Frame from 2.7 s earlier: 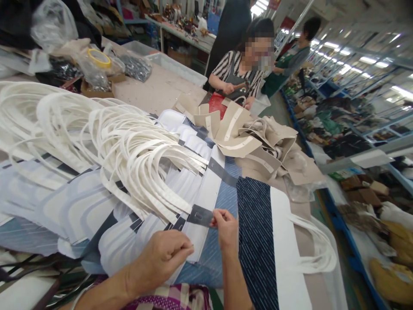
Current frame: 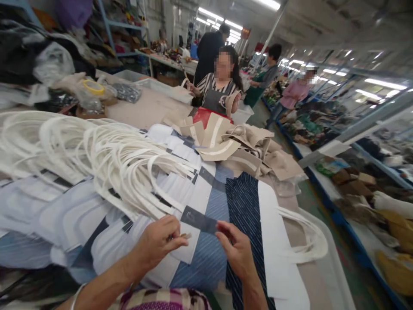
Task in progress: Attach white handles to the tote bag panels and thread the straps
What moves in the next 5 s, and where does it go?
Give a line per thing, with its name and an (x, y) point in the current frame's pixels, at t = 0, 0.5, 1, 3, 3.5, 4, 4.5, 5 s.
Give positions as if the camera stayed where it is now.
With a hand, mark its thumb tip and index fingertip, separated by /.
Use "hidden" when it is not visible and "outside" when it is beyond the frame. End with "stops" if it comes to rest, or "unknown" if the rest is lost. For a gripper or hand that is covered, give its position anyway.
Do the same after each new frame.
blue and white tote panel with handle: (201, 215) (201, 215) (201, 215) (216, 208) (244, 225) (271, 240) stops
tan tape backing strip: (186, 236) (179, 237) hidden hidden hidden (194, 237) (174, 239) (160, 249)
left hand: (187, 240)/(173, 244) (177, 238)/(177, 233) (179, 231)/(177, 239) unknown
right hand: (218, 234)/(216, 223) (185, 237)/(180, 241) (206, 203)/(206, 206) (231, 199)/(227, 194) unknown

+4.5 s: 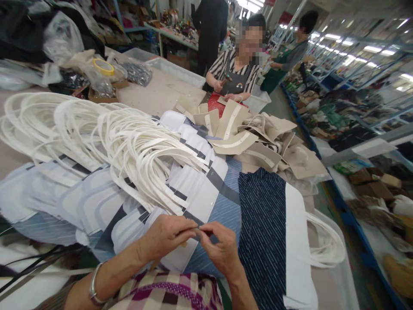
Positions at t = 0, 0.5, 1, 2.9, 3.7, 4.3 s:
blue and white tote panel with handle: (212, 211) (212, 211) (212, 211) (276, 245) (275, 241) (275, 241)
tan tape backing strip: (192, 234) (178, 242) (178, 236) (199, 244) (192, 245) (188, 248)
left hand: (194, 232)/(195, 230) (188, 226)/(186, 233) (183, 221)/(181, 226) (200, 239)/(182, 243) (194, 240)/(188, 246) (186, 224)/(183, 229)
right hand: (202, 231)/(199, 232) (216, 205)/(214, 208) unknown

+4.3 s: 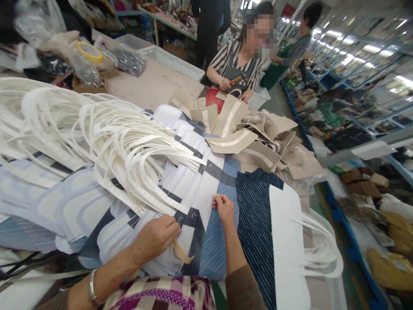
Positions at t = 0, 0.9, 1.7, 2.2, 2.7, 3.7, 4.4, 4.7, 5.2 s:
blue and white tote panel with handle: (208, 211) (208, 211) (264, 236) (274, 242) (274, 242) (274, 242) (274, 242) (274, 242) hidden
blue and white tote panel with handle: hidden hidden (204, 213) (204, 213) (204, 213) (204, 213) (202, 217) (210, 231) (280, 246)
tan tape backing strip: (182, 254) (180, 251) (195, 249) (200, 255) (188, 248) (175, 250) (174, 261) (189, 268) (176, 281)
left hand: (179, 228)/(176, 233) (179, 230)/(176, 235) (185, 250)/(187, 246) (201, 262)/(189, 259) (189, 250)/(184, 250) (173, 229)/(173, 233) (165, 252)/(160, 257) (176, 260)/(168, 270) (185, 258)/(170, 264)
right hand: (217, 195)/(214, 199) (217, 189)/(217, 192) (305, 221)/(293, 214) (305, 251)/(305, 243) (196, 252)/(191, 255) (206, 197)/(212, 195) (167, 219)/(166, 213) (212, 215)/(207, 216) (349, 268)/(348, 272)

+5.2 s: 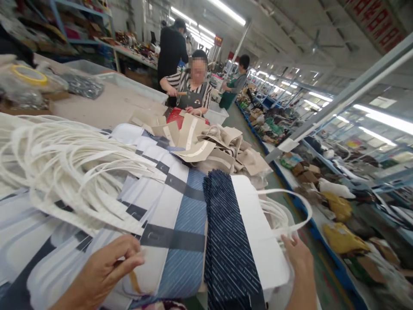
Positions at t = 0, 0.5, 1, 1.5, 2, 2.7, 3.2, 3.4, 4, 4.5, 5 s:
blue and white tote panel with handle: (173, 228) (173, 228) (173, 228) (173, 228) (173, 228) (186, 236) (243, 238) (240, 227) stops
tan tape backing strip: (134, 280) (146, 263) (137, 270) (141, 255) (139, 257) (173, 252) (153, 259) (149, 269) (140, 270) (131, 279) (125, 284)
left hand: (143, 254)/(129, 268) (154, 269)/(137, 272) (142, 250)/(136, 263) (134, 242)/(131, 251) (133, 244)/(131, 252) (133, 267)/(116, 284) (150, 273)/(130, 280) (157, 278)/(136, 278) (141, 256)/(134, 270) (130, 243)/(131, 248) (129, 244)/(133, 247)
right hand: (285, 230)/(288, 235) (155, 260)/(148, 256) (165, 222)/(165, 226) (175, 207)/(178, 209) (176, 205)/(178, 207) (193, 206)/(189, 206) (282, 231)/(285, 233) (226, 238)/(226, 230) (158, 238)/(156, 242) (176, 210)/(176, 213) (179, 207)/(182, 206)

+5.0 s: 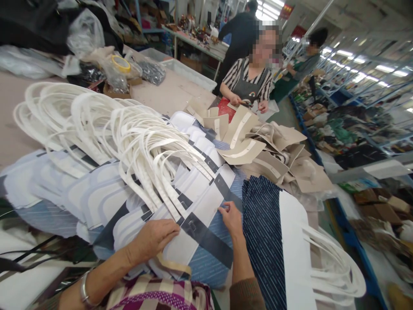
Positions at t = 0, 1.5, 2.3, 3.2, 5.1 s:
blue and white tote panel with handle: (210, 226) hidden (288, 254) (288, 254) hidden
tan tape backing strip: (173, 265) (209, 275) (193, 264) (191, 269) (204, 293)
left hand: (177, 230)/(179, 233) (205, 266)/(198, 275) (196, 255)/(189, 262) (184, 237)/(181, 243) (203, 285)/(185, 274)

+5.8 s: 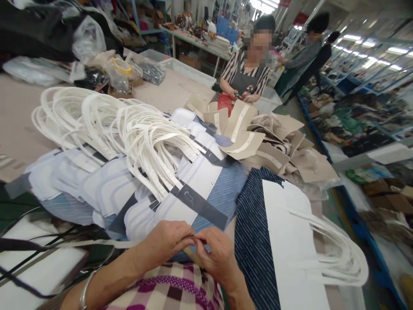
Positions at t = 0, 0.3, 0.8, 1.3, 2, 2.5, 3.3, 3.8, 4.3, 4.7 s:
blue and white tote panel with handle: (203, 202) (203, 202) (203, 202) (203, 202) (246, 224) (252, 225) (261, 227) stops
tan tape backing strip: (192, 252) (189, 247) (182, 233) (179, 234) (201, 231) (212, 246) (190, 221) (184, 240) (183, 241) (175, 241)
left hand: (195, 240)/(189, 241) (188, 225)/(184, 233) (177, 213)/(178, 217) (178, 216)/(182, 216) (188, 248)/(186, 250) (205, 254)/(194, 251) (188, 222)/(185, 229) (177, 208)/(178, 212) (177, 209)/(178, 212) (178, 227)/(175, 232)
right hand: (198, 240)/(193, 242) (210, 201)/(208, 204) (211, 181)/(210, 184) (200, 183)/(203, 181) (262, 190)/(255, 187) unknown

